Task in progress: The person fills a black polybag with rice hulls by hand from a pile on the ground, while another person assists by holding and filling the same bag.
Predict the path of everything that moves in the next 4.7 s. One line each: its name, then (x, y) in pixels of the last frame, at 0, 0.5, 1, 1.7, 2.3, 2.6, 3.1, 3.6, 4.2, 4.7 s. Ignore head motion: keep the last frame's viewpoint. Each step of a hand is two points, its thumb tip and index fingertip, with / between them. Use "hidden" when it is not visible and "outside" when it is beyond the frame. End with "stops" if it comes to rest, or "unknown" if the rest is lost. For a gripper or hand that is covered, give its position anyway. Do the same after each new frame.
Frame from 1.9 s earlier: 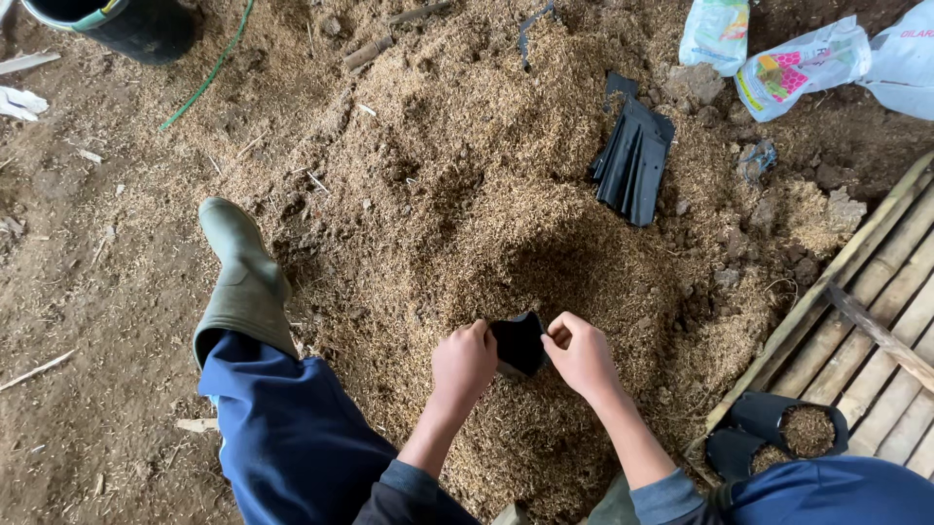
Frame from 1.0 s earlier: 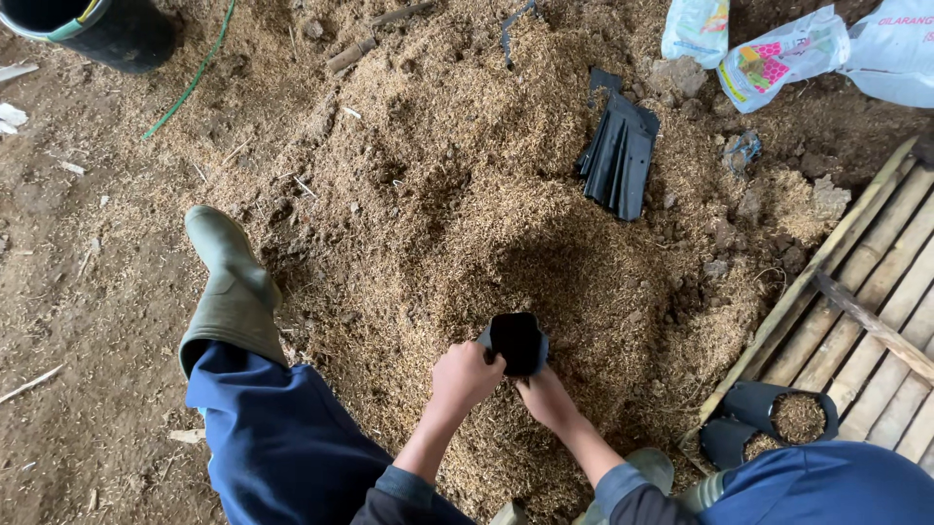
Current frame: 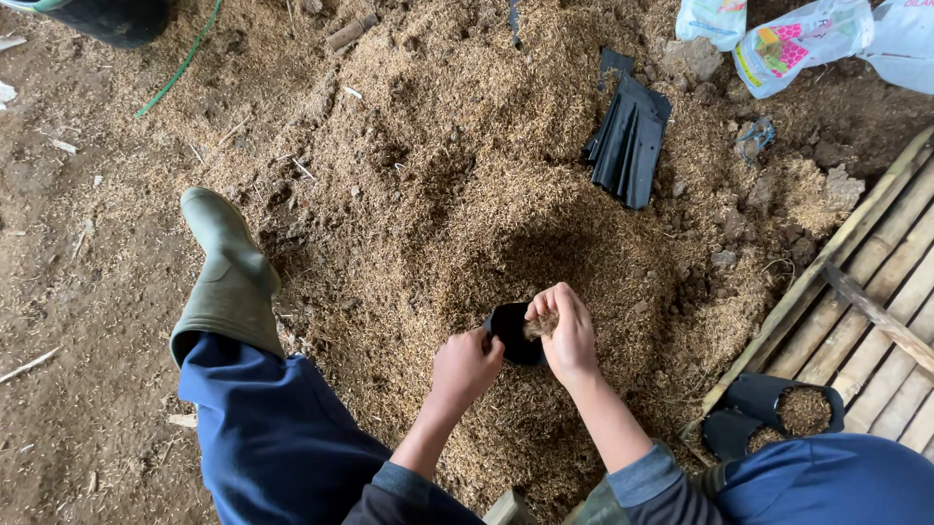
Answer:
left hand: (502, 348)/(494, 357) (502, 348)/(492, 355) (496, 345)/(488, 356) (501, 343)/(490, 354) (498, 347)/(490, 352) (498, 347)/(492, 352) (496, 348)/(490, 352) (498, 346)/(490, 354) (493, 351)/(484, 361) (517, 363)/(497, 378)
right hand: (564, 284)/(553, 310) (522, 299)/(504, 307) (531, 330)/(535, 293) (579, 276)/(573, 301) (519, 295)/(514, 319) (529, 333)/(511, 335) (524, 346)/(519, 320) (534, 317)/(552, 300) (537, 328)/(537, 301) (530, 313)/(537, 310)

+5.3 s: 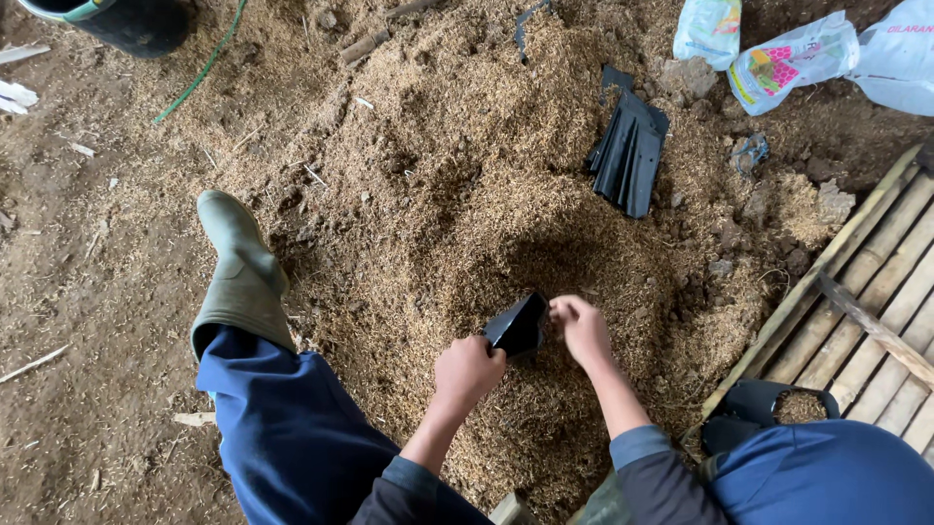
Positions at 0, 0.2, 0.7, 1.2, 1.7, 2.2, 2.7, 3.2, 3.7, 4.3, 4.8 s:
left hand: (499, 358)/(491, 369) (505, 348)/(492, 354) (502, 335)/(491, 346) (504, 328)/(497, 333) (504, 328)/(496, 335) (501, 328)/(493, 335) (496, 334)/(487, 340) stops
right hand: (558, 308)/(550, 307) (528, 365)/(534, 332) (555, 304)/(564, 332) (579, 268)/(568, 302) (555, 285)/(546, 300) (531, 302)/(534, 300) (540, 342)/(543, 346) (534, 336)/(531, 344) (557, 332)/(556, 345) (569, 270)/(559, 305) (542, 280)/(526, 296)

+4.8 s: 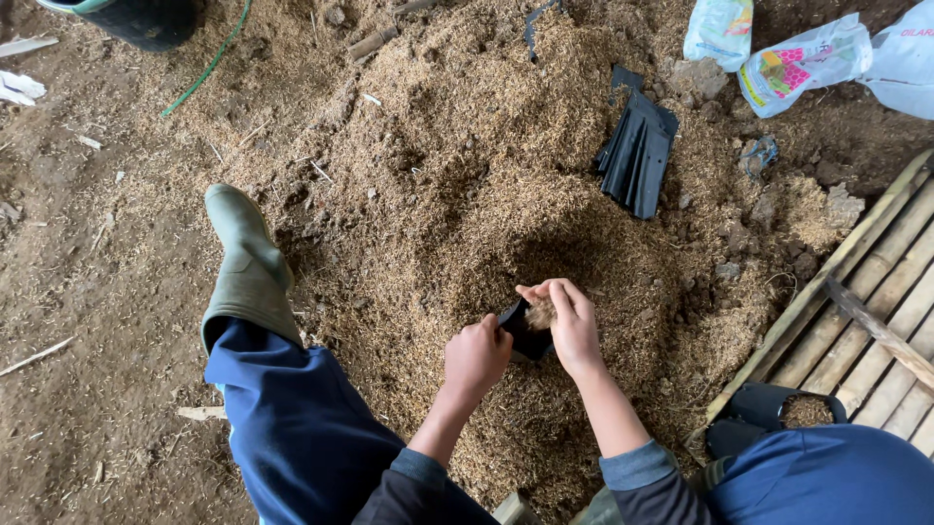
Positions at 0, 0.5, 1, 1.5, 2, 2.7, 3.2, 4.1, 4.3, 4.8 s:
right hand: (550, 279)/(533, 295) (545, 332)/(549, 329) (554, 302)/(546, 304) (530, 358)/(530, 338) (580, 289)/(582, 321) (543, 283)/(531, 310) (537, 301)/(542, 300) (531, 359)/(532, 364) (561, 309)/(559, 328) (553, 287)/(543, 298)

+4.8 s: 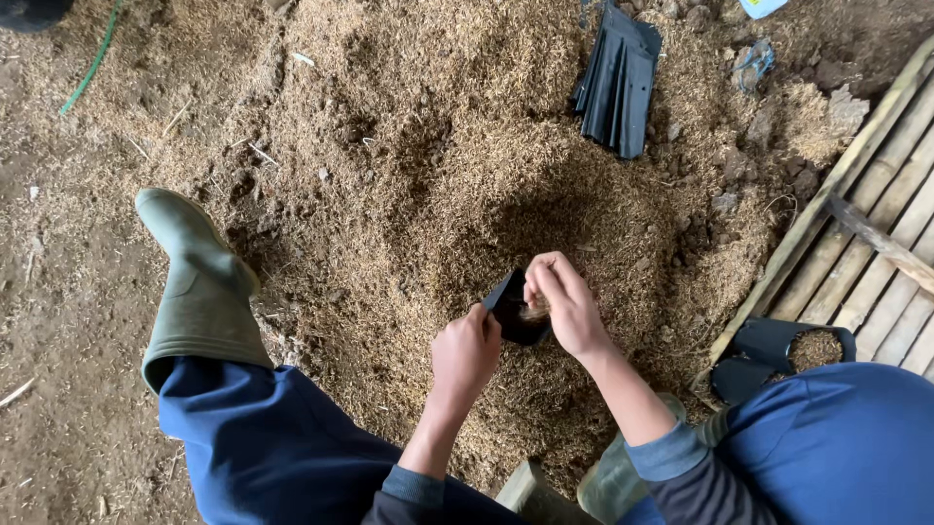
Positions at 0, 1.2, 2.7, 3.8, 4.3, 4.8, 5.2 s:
black plastic polybag: (517, 308) (512, 308) (519, 309) (517, 310) (518, 328) (523, 315) (527, 314)
left hand: (494, 323)/(487, 333) (494, 323)/(487, 333) (494, 323)/(489, 333) (494, 318)/(489, 327) (493, 329)/(486, 341) (501, 336)/(495, 348) (522, 339)/(490, 354)
right hand: (540, 268)/(530, 281) (526, 288)/(520, 308) (554, 291)/(564, 312) (533, 289)/(531, 278) (540, 324)/(540, 324) (548, 309)/(544, 304) (551, 314)/(545, 296)

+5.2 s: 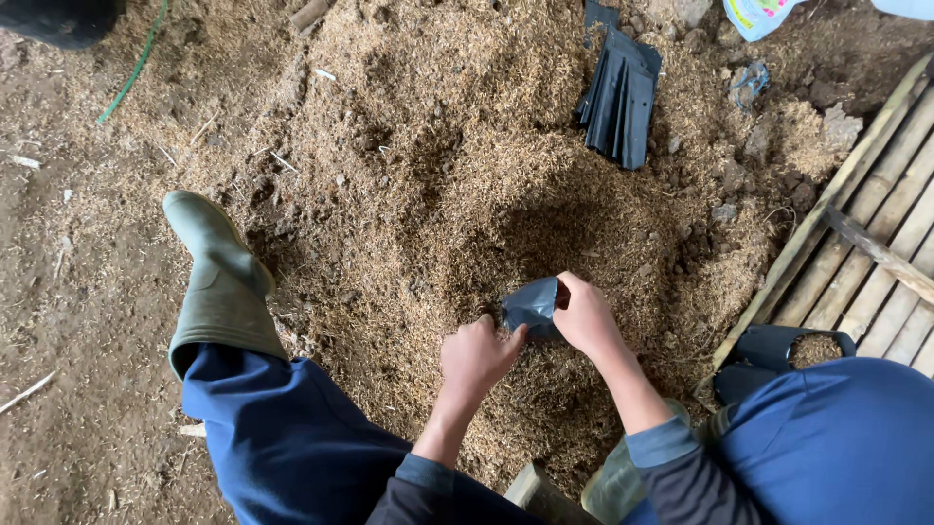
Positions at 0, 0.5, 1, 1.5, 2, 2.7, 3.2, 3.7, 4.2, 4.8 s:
black plastic polybag: (531, 309) (523, 329) (525, 314) (520, 317) (515, 317) (520, 316) (525, 312) (529, 305) (536, 306) (555, 305)
left hand: (526, 331)/(495, 347) (514, 336)/(503, 349) (498, 327)/(490, 337) (493, 331)/(485, 339) (496, 328)/(491, 337) (493, 327)/(487, 338) (503, 323)/(497, 333) (506, 324)/(502, 332) (509, 325)/(503, 334) (527, 323)/(520, 333)
right hand: (554, 310)/(548, 293) (541, 311)/(540, 305) (577, 367)/(564, 372) (563, 326)/(543, 317) (545, 312)/(547, 308) (549, 312)/(545, 303) (557, 304)/(556, 297) (553, 299)/(563, 294) (566, 298)/(566, 295) (581, 329)/(593, 309)

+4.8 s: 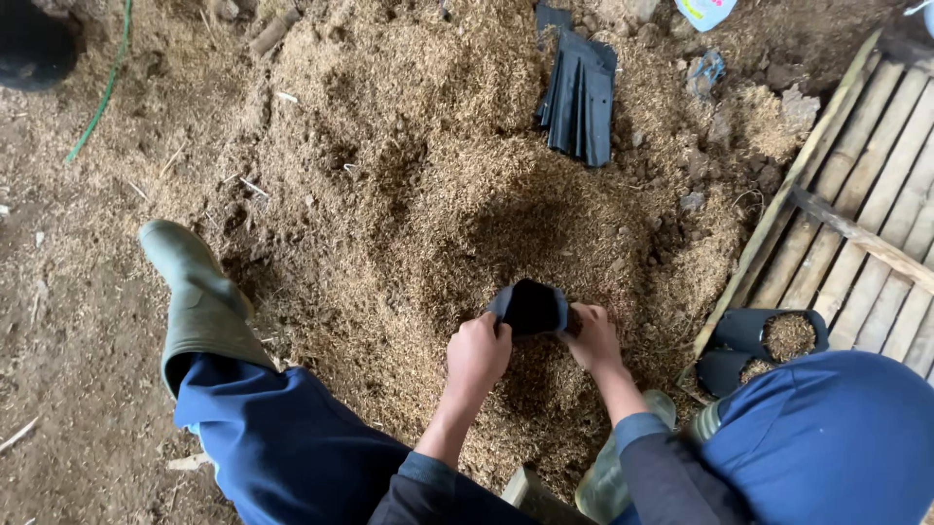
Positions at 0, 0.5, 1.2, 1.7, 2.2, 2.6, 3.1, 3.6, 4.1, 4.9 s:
black plastic polybag: (528, 308) (507, 310) (500, 311) (496, 311) (489, 326) (498, 316) stops
left hand: (501, 327)/(496, 338) (485, 332)/(478, 344) (482, 323)/(480, 335) (477, 324)/(477, 338) (466, 328)/(465, 341) (471, 331)/(467, 343) (488, 332)/(473, 345) (476, 328)/(474, 341) stops
right hand: (559, 329)/(571, 307) (572, 286)/(565, 297) (544, 254)/(533, 278) (497, 300)/(498, 297) (510, 320)/(511, 314) (511, 287)/(515, 292) (539, 322)/(535, 313) (571, 259)/(562, 290) (540, 261)/(522, 279) (506, 293)/(501, 292)

